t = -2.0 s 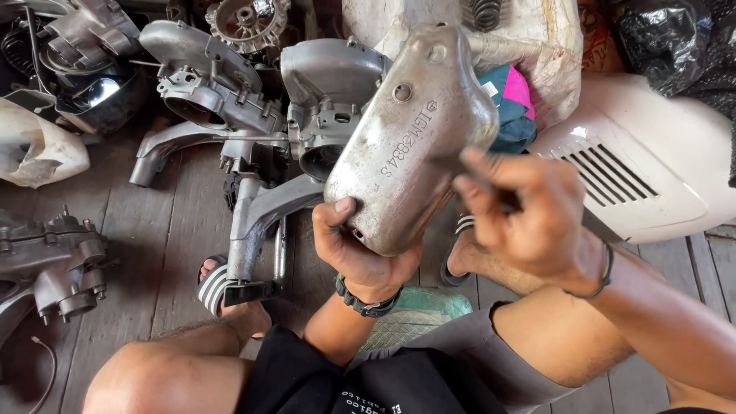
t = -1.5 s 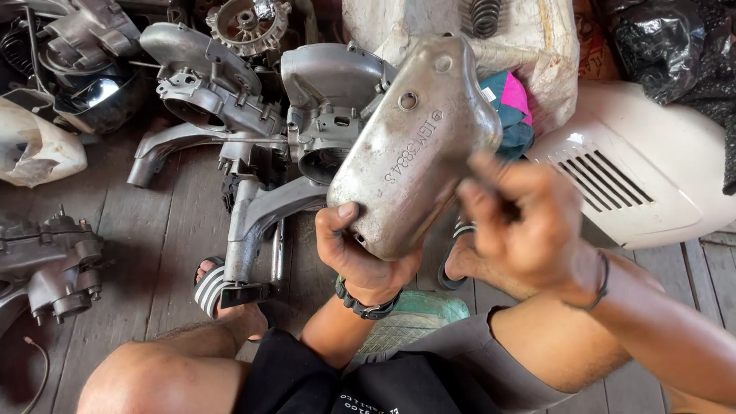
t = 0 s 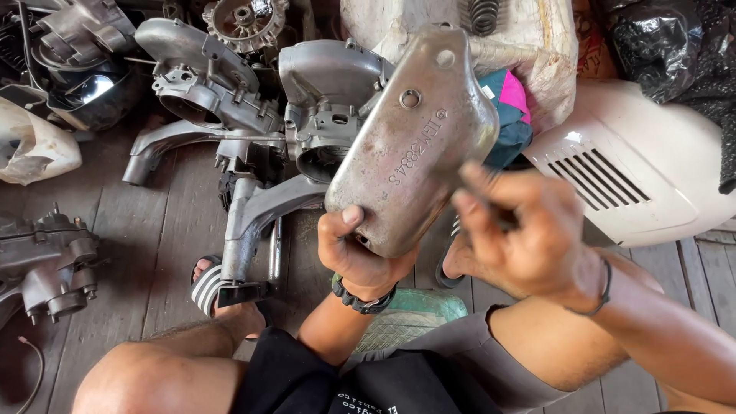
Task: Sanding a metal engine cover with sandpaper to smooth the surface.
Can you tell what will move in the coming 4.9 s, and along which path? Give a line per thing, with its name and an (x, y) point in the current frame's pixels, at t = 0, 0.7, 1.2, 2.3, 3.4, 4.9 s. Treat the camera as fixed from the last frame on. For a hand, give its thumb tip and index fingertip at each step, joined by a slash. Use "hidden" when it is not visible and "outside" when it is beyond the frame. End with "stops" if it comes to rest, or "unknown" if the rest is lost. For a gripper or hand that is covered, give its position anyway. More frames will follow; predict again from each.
dark sandpaper strip: (458, 182) (472, 176) (418, 214) (437, 197) (462, 170) (461, 170)
left hand: (348, 214)/(380, 147) (357, 223)/(378, 157) (362, 227)/(376, 167) (368, 233)/(370, 169) (361, 224)/(371, 158) (373, 231)/(376, 171)
right hand: (459, 193)/(470, 175) (469, 188)/(484, 178) (445, 220)/(450, 200) (451, 211)/(457, 193) (459, 194)/(469, 177) (464, 187)/(478, 176)

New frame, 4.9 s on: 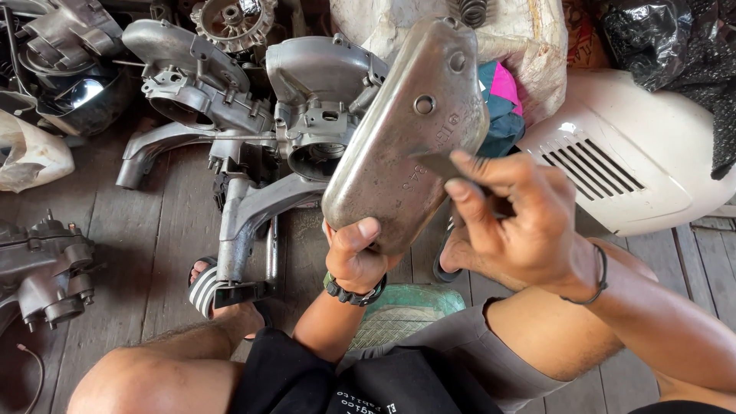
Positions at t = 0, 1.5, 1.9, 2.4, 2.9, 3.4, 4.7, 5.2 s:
stamped silver metal engine cover: (408, 138) (408, 137) (405, 135) (407, 136) (409, 137) (404, 137) (396, 144) (355, 149)
dark sandpaper strip: (445, 168) (418, 199) (438, 179) (453, 169) (458, 162) (458, 162) (431, 197) (384, 243)
left hand: (363, 231)/(363, 172) (357, 227)/(367, 163) (355, 227)/(364, 160) (353, 224)/(363, 163) (344, 219)/(363, 155) (351, 224)/(361, 159) (344, 242)/(344, 178) (307, 251)/(313, 182)
right hand: (449, 185)/(461, 173) (435, 210)/(446, 190) (444, 197)/(453, 180) (457, 183)/(472, 171) (464, 178)/(486, 163) (458, 175)/(474, 166) (440, 208)/(453, 192) (417, 256)/(406, 242)

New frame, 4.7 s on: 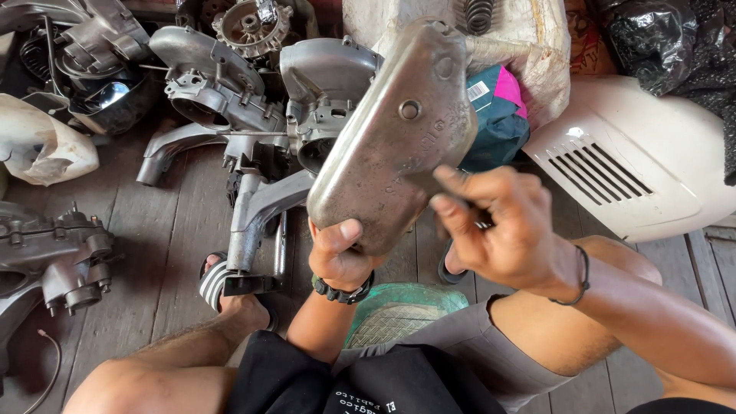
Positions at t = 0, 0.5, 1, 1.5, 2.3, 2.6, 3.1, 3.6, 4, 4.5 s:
stamped silver metal engine cover: (397, 138) (358, 142) (312, 113) (259, 158) (237, 168) (232, 171) (225, 178) (211, 185) (205, 190) (203, 189)
dark sandpaper strip: (428, 185) (381, 226) hidden hidden (325, 151) (322, 156) (291, 220) (279, 237) (280, 188) (273, 242)
left hand: (346, 231)/(348, 171) (311, 237)/(317, 173) (266, 195)/(276, 179) (227, 237)/(236, 221) (221, 243)/(231, 194) (217, 249)/(227, 198) (205, 258)/(218, 203) (190, 274)/(199, 217) (192, 283)/(194, 224) (186, 283)/(189, 221)
right hand: (437, 196)/(449, 179) (414, 240)/(401, 224) unknown

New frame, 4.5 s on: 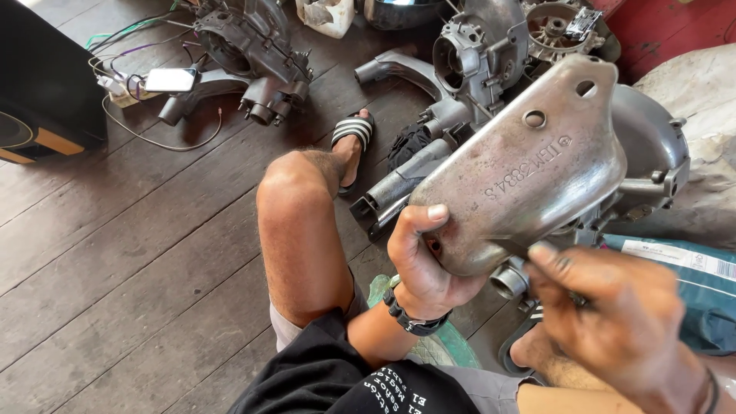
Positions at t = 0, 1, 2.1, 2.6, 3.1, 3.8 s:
stamped silver metal engine cover: (523, 167) (524, 175) (526, 177) (530, 178) stops
dark sandpaper strip: (517, 250) (577, 229) (582, 218) (531, 261) (505, 274) (546, 255)
left hand: (436, 215)/(475, 174) (444, 230)/(481, 183) stops
right hand: (550, 263)/(559, 244) (584, 249)/(604, 235) (590, 258)/(593, 242) (550, 274)/(577, 262) (534, 324)/(550, 276) (560, 274)/(584, 263)

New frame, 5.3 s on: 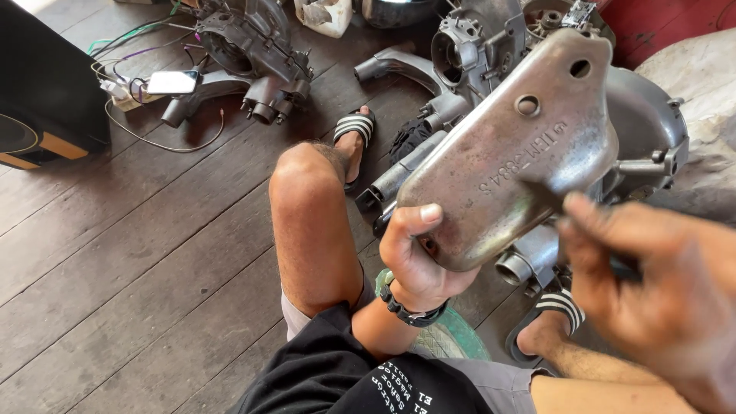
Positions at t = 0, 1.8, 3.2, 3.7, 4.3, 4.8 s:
stamped silver metal engine cover: (513, 153) (569, 163) (591, 181) (590, 183) (597, 190) (597, 186)
dark sandpaper strip: (546, 199) (669, 244) (591, 247) (592, 248) (604, 246) (640, 236)
left hand: (428, 217)/(459, 163) (498, 195)/(532, 171) (500, 222)/(539, 187) (499, 222)/(533, 188) (504, 221)/(544, 188) (504, 223)/(542, 197)
right hand: (570, 232)/(587, 209) (694, 279)/(684, 225) (600, 272)/(623, 251) (616, 268)/(614, 258) (608, 283)/(639, 245) (630, 279)/(653, 251)

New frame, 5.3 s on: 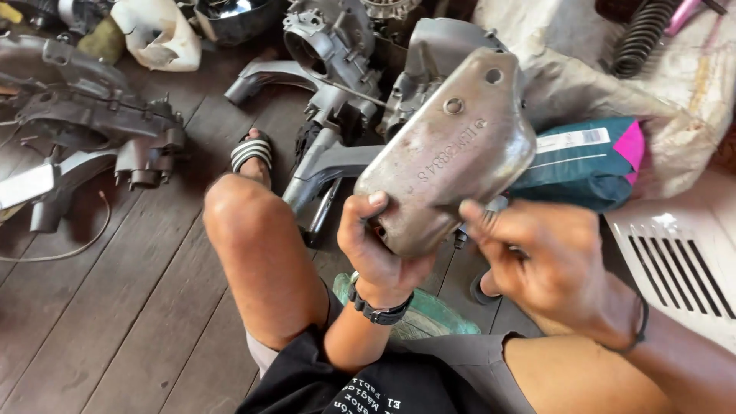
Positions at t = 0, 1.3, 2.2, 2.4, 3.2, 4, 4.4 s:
dark sandpaper strip: (452, 212) (504, 172) (480, 199) (493, 182) (480, 191) (468, 208) (493, 184)
left hand: (376, 199)/(404, 175) (383, 193)/(414, 157) (387, 206)/(420, 166) (383, 206)/(412, 169) (389, 197)/(430, 156) (388, 197)/(424, 161) (391, 197)/(427, 162)
right hand: (484, 220)/(481, 200) (495, 201)/(517, 170) (481, 214)/(504, 182) (494, 201)/(514, 167) (485, 217)/(483, 167) (481, 226)/(479, 178) (487, 217)/(490, 166)

